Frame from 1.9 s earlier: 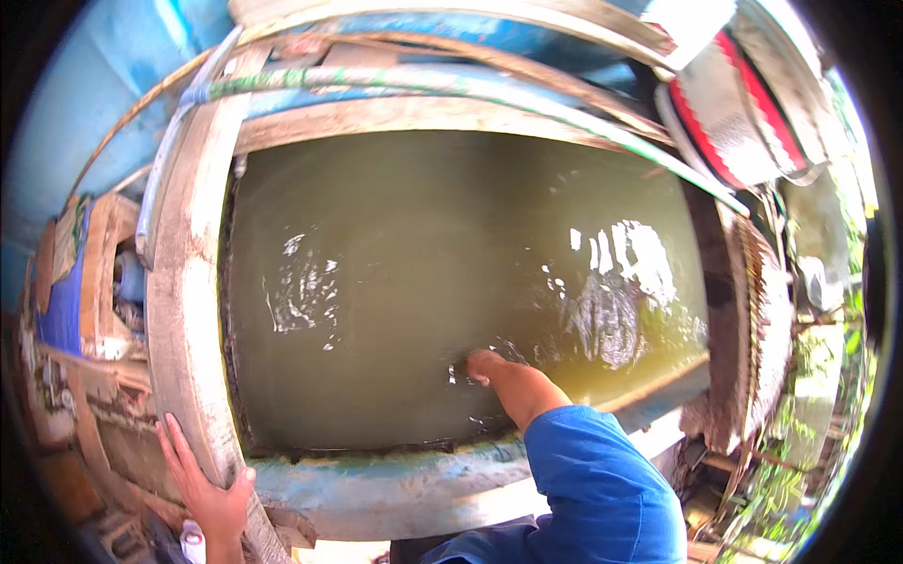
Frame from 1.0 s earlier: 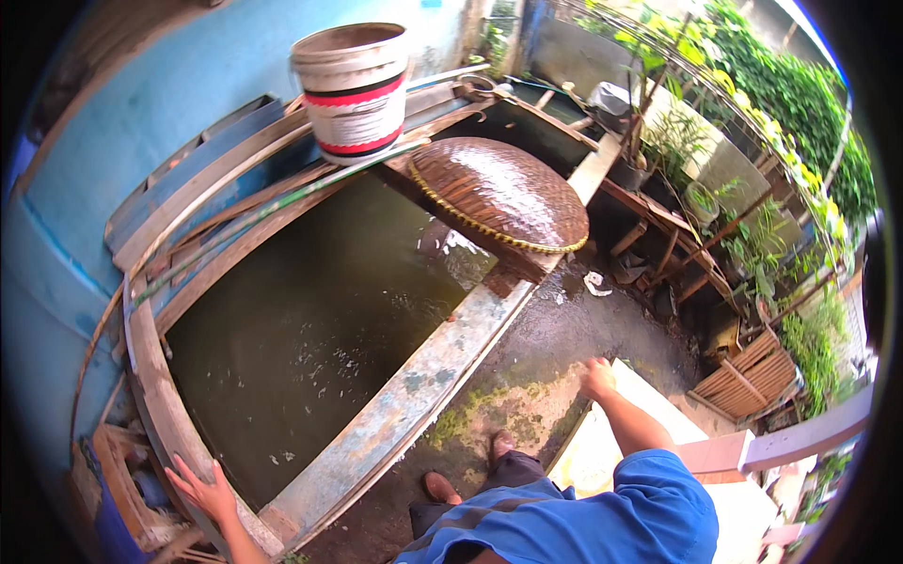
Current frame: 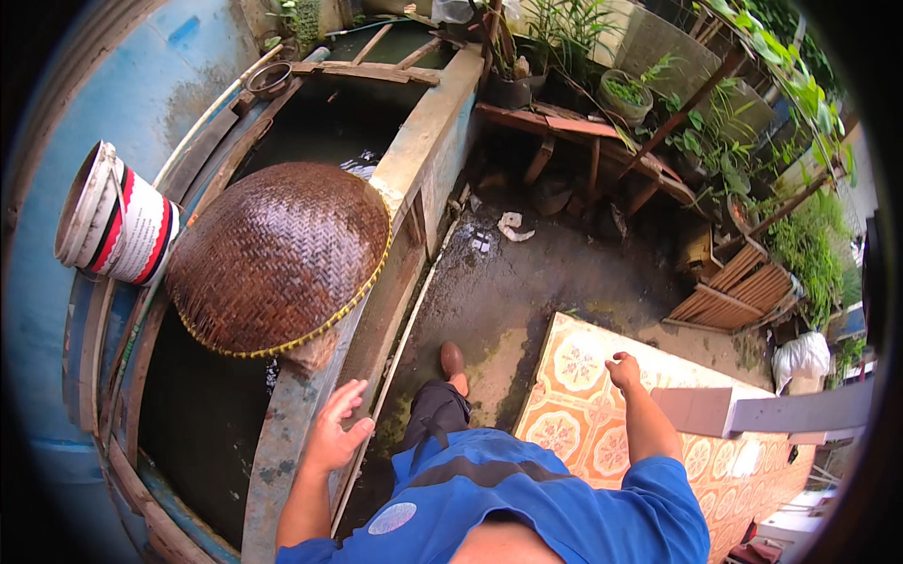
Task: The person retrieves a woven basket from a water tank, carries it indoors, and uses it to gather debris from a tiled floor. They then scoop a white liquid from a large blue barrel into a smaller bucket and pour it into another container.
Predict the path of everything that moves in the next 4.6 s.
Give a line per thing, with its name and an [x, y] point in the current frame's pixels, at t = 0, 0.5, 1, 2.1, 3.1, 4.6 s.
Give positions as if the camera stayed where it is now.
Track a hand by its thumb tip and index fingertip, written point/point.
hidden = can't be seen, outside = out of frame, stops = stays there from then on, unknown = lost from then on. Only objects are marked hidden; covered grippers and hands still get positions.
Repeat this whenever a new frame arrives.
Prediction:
large tightly woven bamboo tray: [279, 258] [279, 258] [279, 258] [279, 238] [228, 95] [324, 55]
left hand: [375, 424]/[362, 383] [433, 274]/[433, 266] [367, 315]/[378, 332] [347, 318]/[318, 366] [355, 174]/[319, 181] [378, 245]/[352, 248]
right hand: [607, 363]/[615, 359] [540, 191]/[542, 180] [373, 175]/[370, 166] [338, 157]/[339, 177] [305, 57]/[294, 72] [391, 59]/[376, 68]

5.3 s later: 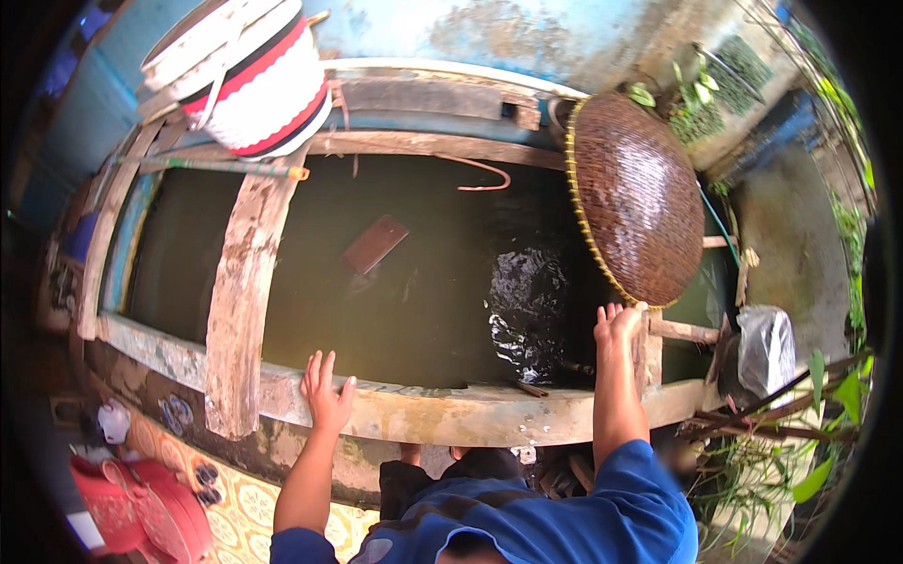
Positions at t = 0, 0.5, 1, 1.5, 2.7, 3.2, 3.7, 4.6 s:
small open-weave bamboo sieve basket: hidden hidden hidden hidden hidden [531, 281] [452, 243] [455, 301]
left hand: [352, 383]/[331, 354] [365, 392]/[331, 357] [366, 393]/[332, 369] [365, 394]/[330, 372] [359, 394]/[330, 373] [365, 394]/[333, 375] [365, 391]/[338, 363] [363, 372]/[338, 351]
right hand: [648, 305]/[625, 304] [451, 329]/[465, 321] [453, 332]/[465, 327] [464, 334]/[474, 330] [489, 296]/[493, 295] [495, 264]/[497, 262] [501, 254]/[486, 230] [513, 294]/[503, 273]

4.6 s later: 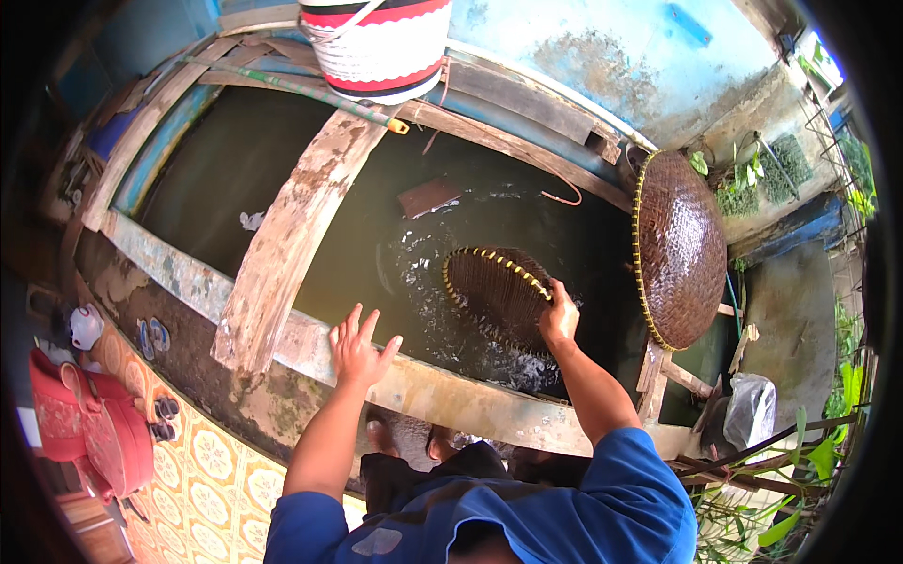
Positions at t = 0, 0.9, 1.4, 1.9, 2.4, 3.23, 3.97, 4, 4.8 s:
small open-weave bamboo sieve basket: [498, 296] [292, 102] [158, 160] [157, 172] [124, 178] [51, 173] [96, 173] [95, 173] [65, 197]
left hand: [395, 341]/[375, 312] [217, 477]/[200, 462] [248, 546]/[253, 545] [242, 547]/[258, 553] [224, 522]/[241, 530] [130, 445]/[141, 450] [106, 404]/[118, 417] [106, 402]/[118, 415] [55, 286]/[59, 288]
right hand: [553, 304]/[550, 282] [420, 129]/[429, 106] [212, 124]/[201, 91] [186, 126]/[176, 107] [137, 123]/[123, 115] [52, 140]/[45, 137] [99, 142]/[94, 141] [97, 143]/[93, 141] [68, 178]/[71, 175]

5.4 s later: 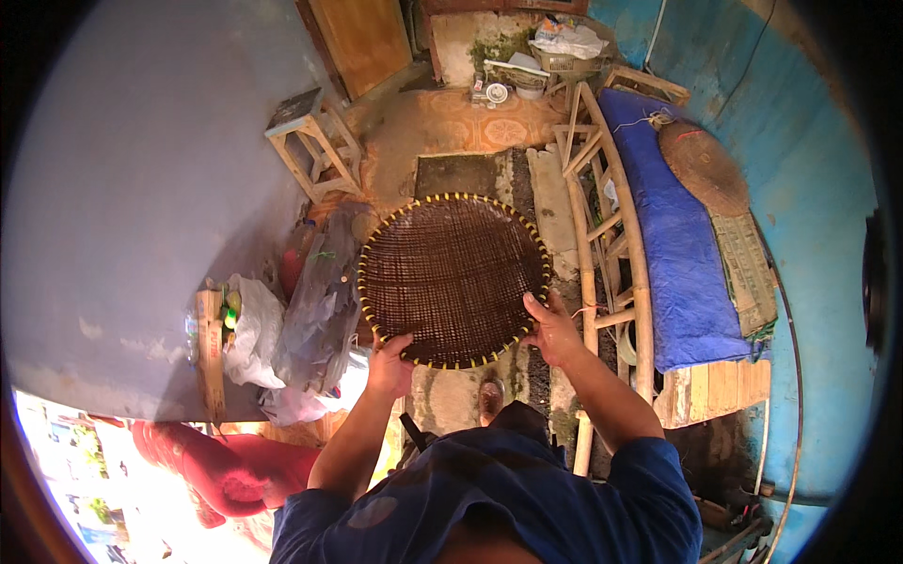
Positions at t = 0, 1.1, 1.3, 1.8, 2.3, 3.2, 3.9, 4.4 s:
small open-weave bamboo sieve basket: [454, 281] [345, 128] [363, 108] [390, 68] [387, 53] [367, 19] [414, 22] [448, 25]
left hand: [407, 333]/[402, 313] [318, 162]/[310, 155] [334, 135]/[329, 131] [363, 79]/[362, 78] [360, 61]/[360, 67] [341, 16]/[341, 24] [332, 28]/[331, 36] outside/[361, 3]
right hand: [530, 296]/[534, 289] [528, 181]/[547, 185] [488, 128]/[504, 132] [434, 64]/[431, 74] [423, 44]/[421, 50] [397, 25]/[397, 26] [421, 25]/[420, 27] [448, 32]/[445, 34]

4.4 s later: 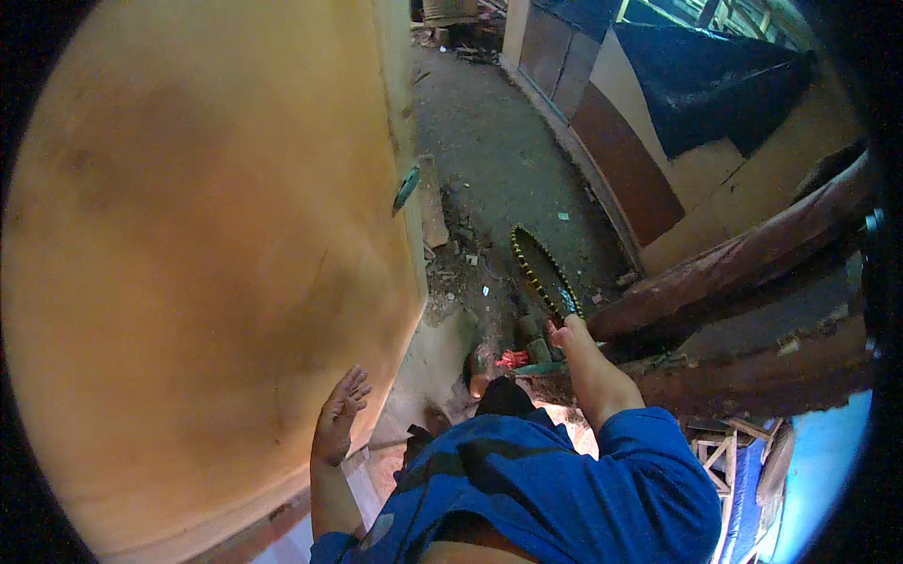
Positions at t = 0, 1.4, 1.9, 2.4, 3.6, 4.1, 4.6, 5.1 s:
small open-weave bamboo sieve basket: [547, 279] [605, 225] [604, 185] [583, 143] [527, 79] [504, 56] [486, 40] [460, 36]
left hand: [353, 398]/[355, 369] [443, 121]/[437, 132] [437, 133]/[429, 149] [454, 131]/[449, 151] [421, 78]/[425, 85] [412, 66]/[416, 73] [391, 41]/[393, 45] [382, 35]/[386, 39]
right hand: [564, 319]/[556, 322] [623, 244]/[617, 248] [623, 202]/[619, 203] [598, 156]/[594, 157] [544, 82]/[541, 84] [520, 56]/[519, 60] [501, 40]/[498, 43] [474, 34]/[473, 39]

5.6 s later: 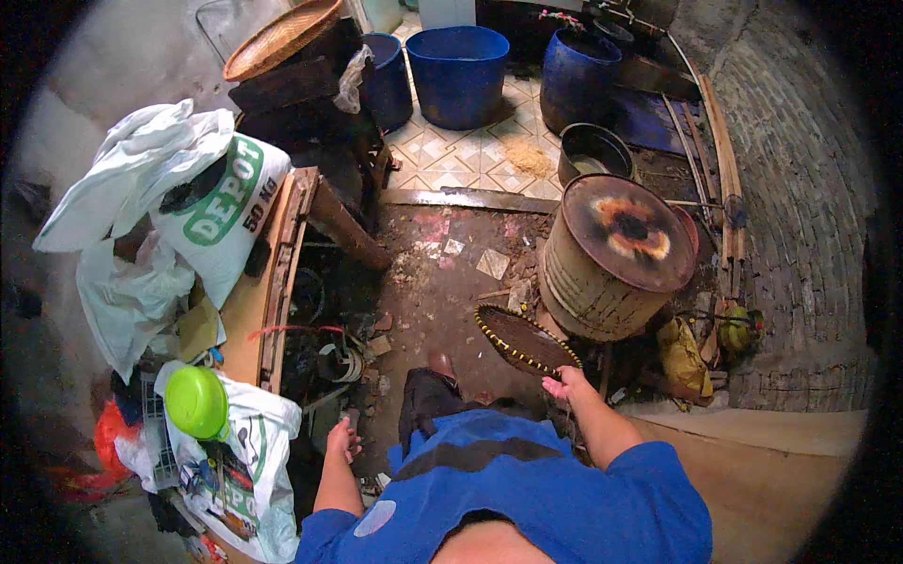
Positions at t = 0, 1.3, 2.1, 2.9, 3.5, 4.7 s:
small open-weave bamboo sieve basket: [526, 343] [534, 153] [552, 162] [526, 182] [510, 178] [537, 211]
left hand: [346, 418]/[349, 424] [369, 147]/[366, 159] [408, 95]/[404, 104] [423, 81]/[417, 91] [460, 92]/[465, 96] [493, 145]/[491, 149]
right hand: [557, 369]/[554, 371] [547, 171]/[542, 176] [552, 175]/[547, 179] [515, 190]/[520, 196] [503, 183]/[508, 195] [540, 221]/[548, 232]

